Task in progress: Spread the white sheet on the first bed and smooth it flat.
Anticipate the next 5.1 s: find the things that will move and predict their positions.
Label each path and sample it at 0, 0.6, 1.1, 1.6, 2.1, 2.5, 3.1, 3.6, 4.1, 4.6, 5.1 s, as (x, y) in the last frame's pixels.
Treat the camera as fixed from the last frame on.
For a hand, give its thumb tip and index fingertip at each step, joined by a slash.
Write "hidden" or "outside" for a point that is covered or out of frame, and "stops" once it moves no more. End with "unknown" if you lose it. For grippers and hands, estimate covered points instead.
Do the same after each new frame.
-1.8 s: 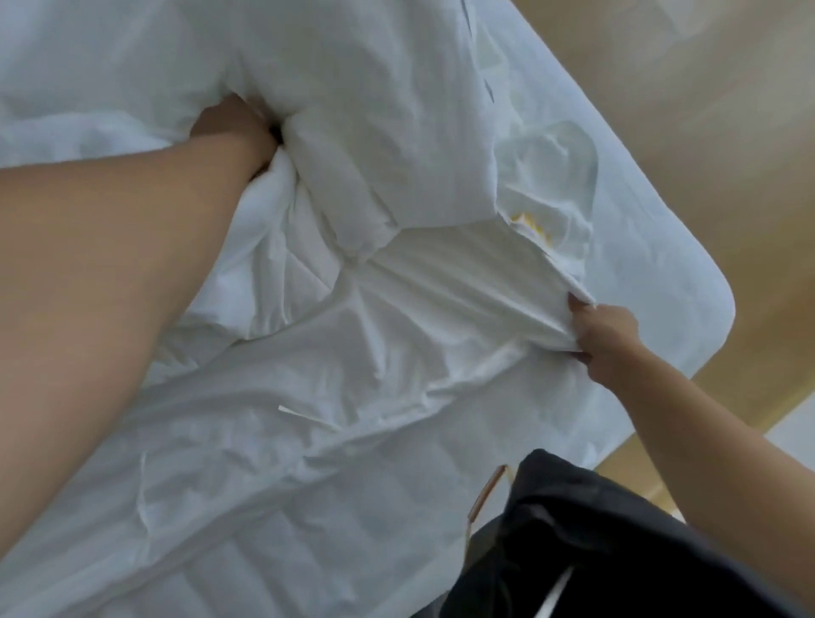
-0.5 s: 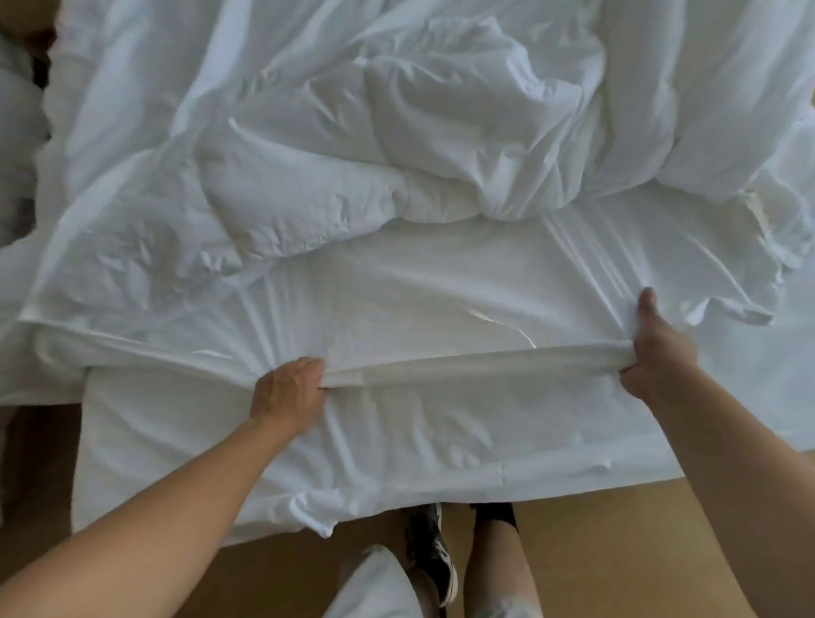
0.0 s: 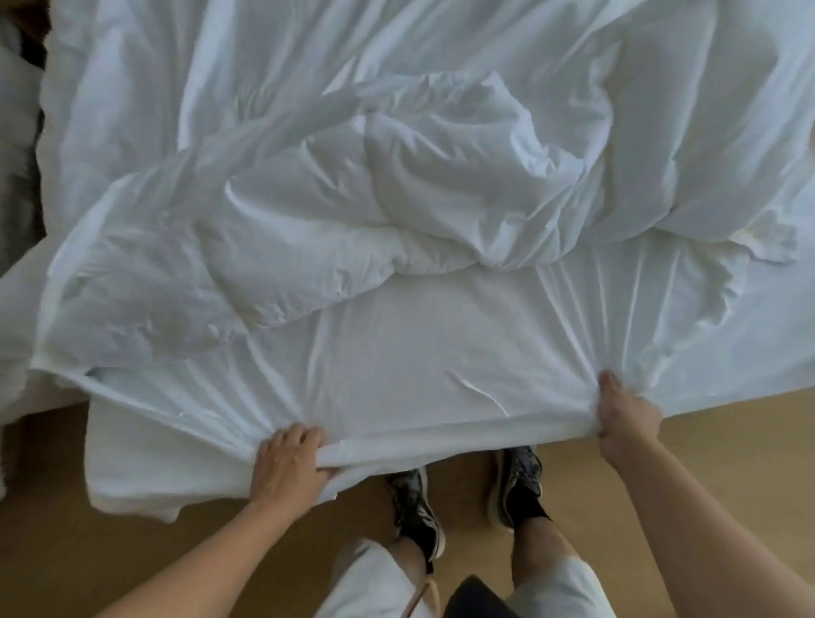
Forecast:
white duvet cover: (420, 331) (538, 318) (600, 303) (646, 56) (646, 56) (646, 56) (646, 56) (488, 84) (544, 80) (544, 80) (541, 99)
white duvet insert: (407, 191) (407, 191) (466, 180) (457, 255) (459, 308) (459, 336) (490, 267) (434, 271) (485, 250) (526, 188) (499, 219)
left hand: (339, 470)/(320, 455) (589, 428)/(579, 429) (678, 173)/(644, 55) (685, 299)/(671, 264) (536, 293)/(516, 239) (520, 302)/(511, 281) (528, 165)/(532, 144) (490, 257)/(484, 197) (616, 260)/(621, 214) (697, 204)/(709, 187) (643, 300)/(655, 289)
right hand: (603, 370)/(610, 400) (755, 345)/(735, 353) (808, 303)/(792, 305) outside (751, 439)/(717, 401) (702, 151)/(720, 110) (646, 177)/(645, 165) (562, 260)/(600, 205) (691, 318)/(728, 276) (762, 254)/(805, 193) (766, 236)/(778, 210)

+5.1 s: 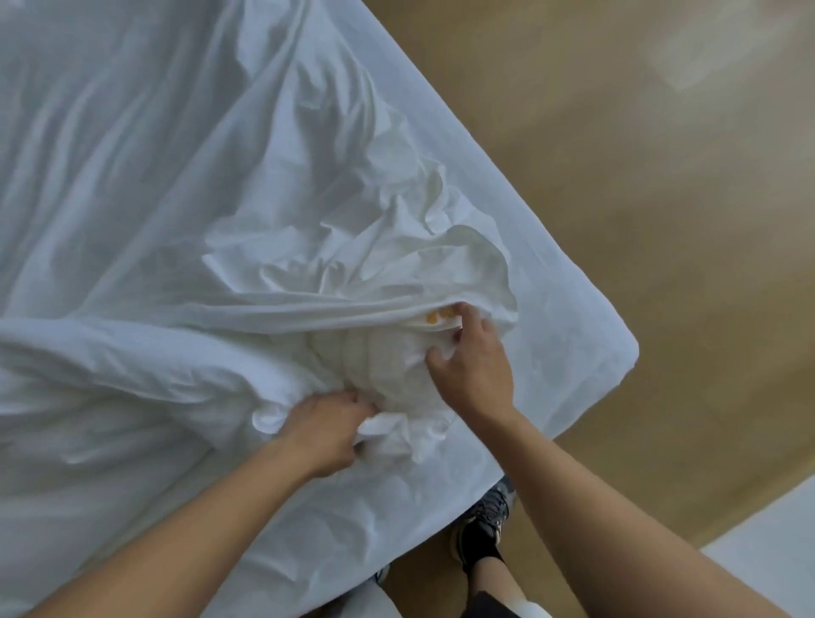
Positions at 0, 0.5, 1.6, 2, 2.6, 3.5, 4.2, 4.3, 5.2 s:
white duvet cover: (229, 242) (208, 204) (239, 207) (245, 223) (236, 216) (233, 236) (222, 263) (210, 245) (243, 236)
white duvet insert: (216, 389) (337, 465) (337, 465) (337, 465) (337, 465) (337, 465) (230, 401) (223, 374) (276, 373)
left hand: (360, 438)/(381, 409) (404, 283)/(406, 242) (432, 270)/(448, 246) (457, 269)/(447, 275) (473, 261)/(459, 276) (429, 268)/(447, 263) (378, 418)/(392, 394) (336, 339)/(343, 320) (427, 314)/(415, 325)
right hand: (436, 349)/(447, 312) (474, 270)/(492, 225) (494, 272)/(485, 251) (488, 282)/(478, 274) (476, 287)/(453, 267) (476, 287)/(438, 282) (442, 327)/(449, 341) (453, 335)/(453, 345) (470, 306)/(462, 307)

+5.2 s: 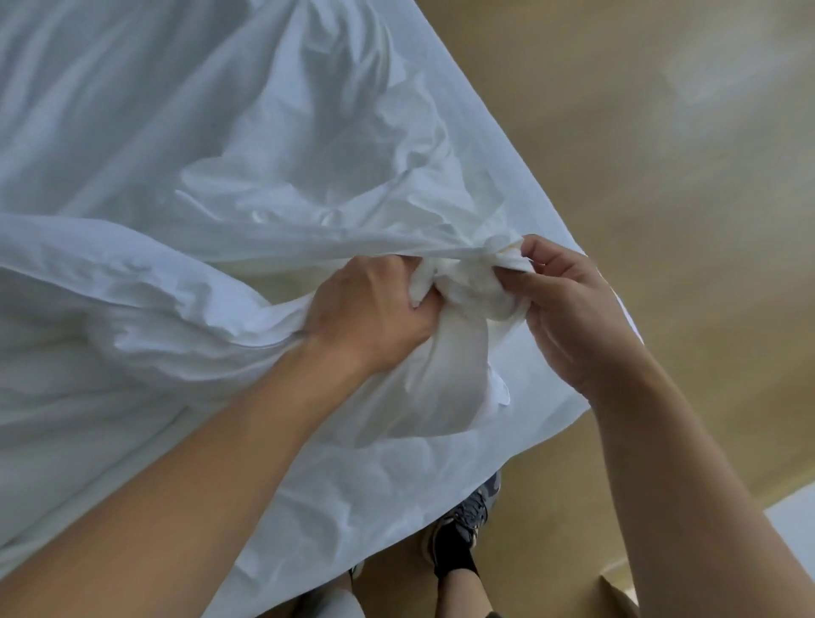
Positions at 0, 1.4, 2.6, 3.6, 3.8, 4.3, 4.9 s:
white duvet cover: (229, 178) (276, 163) (293, 126) (268, 157) (243, 143) (213, 117) (223, 128)
white duvet insert: (255, 331) (356, 374) (356, 374) (312, 382) (338, 323) (351, 327) (360, 339)
left hand: (439, 279)/(423, 292) (473, 263)/(472, 247) (433, 218)/(440, 201) (435, 280)/(389, 314) (431, 166)/(392, 239) (481, 189)/(443, 230) (460, 202)/(409, 234)
right hand: (492, 271)/(483, 271) (492, 268)/(483, 266) (471, 217)/(468, 211) (461, 204)/(468, 194) (463, 192)/(476, 183) (471, 205)/(475, 172) (484, 216)/(476, 190)

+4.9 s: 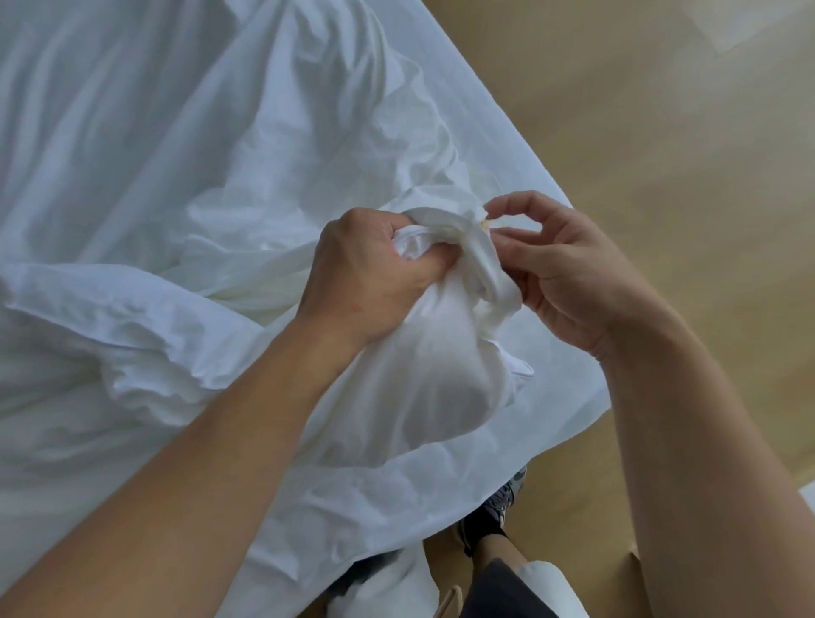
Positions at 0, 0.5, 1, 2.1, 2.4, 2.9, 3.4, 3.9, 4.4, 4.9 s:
white duvet cover: (216, 191) (205, 203) (174, 316) (303, 469) (326, 385) (363, 355) (360, 204) (371, 305) (330, 276) (308, 228)
white duvet insert: (369, 382) (394, 388) (453, 447) (330, 605) (318, 550) hidden hidden hidden hidden hidden
left hand: (459, 237)/(409, 277) (467, 244)/(415, 201) (426, 420)/(361, 407) (571, 436)/(551, 393) (568, 431)/(569, 412) (591, 442)/(603, 417) (519, 292)/(542, 224) (409, 253)/(432, 207) (449, 257)/(470, 218) (461, 276)/(441, 213)
right hand: (486, 246)/(477, 222) (471, 292)/(472, 299) (611, 288)/(607, 278) (744, 452)/(726, 435) (705, 459)/(683, 441) (612, 385)/(603, 376) (627, 385)/(653, 380) (552, 352)/(593, 376) (574, 338)/(612, 373) (588, 358)/(612, 398)

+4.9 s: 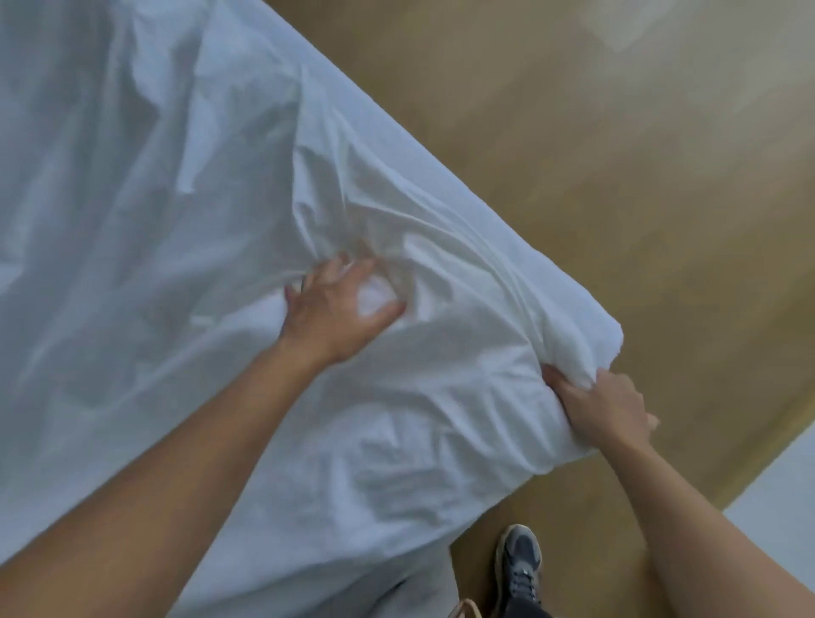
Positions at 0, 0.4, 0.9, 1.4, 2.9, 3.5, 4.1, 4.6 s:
white duvet cover: (242, 293) (220, 384) (191, 473) (94, 554) outside outside outside outside
left hand: (400, 310)/(372, 253) (410, 400)/(396, 336) (331, 615)/(301, 531) outside outside outside outside outside
right hand: (542, 363)/(576, 396) (600, 430)/(618, 431) (494, 518)/(459, 499) (327, 502)/(311, 496) (168, 602)/(180, 591) outside outside outside

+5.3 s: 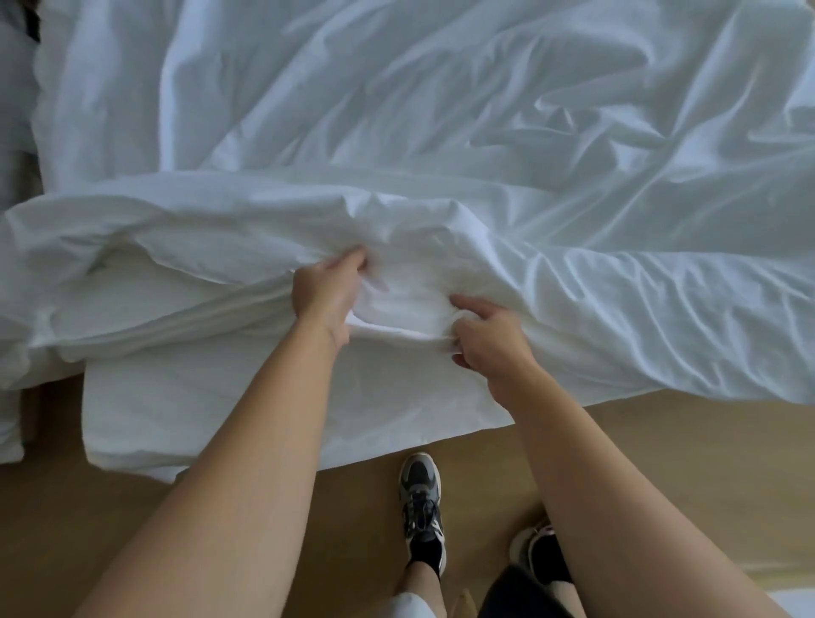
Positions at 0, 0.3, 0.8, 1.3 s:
white duvet cover: (407, 204) (406, 192) (389, 201) (398, 227)
left hand: (366, 255)/(366, 262) (377, 161)/(402, 202) (366, 217)/(376, 218) (371, 296)/(359, 293)
right hand: (467, 327)/(449, 295) (458, 356)/(435, 314) (470, 371)/(470, 341) (488, 327)/(461, 311)

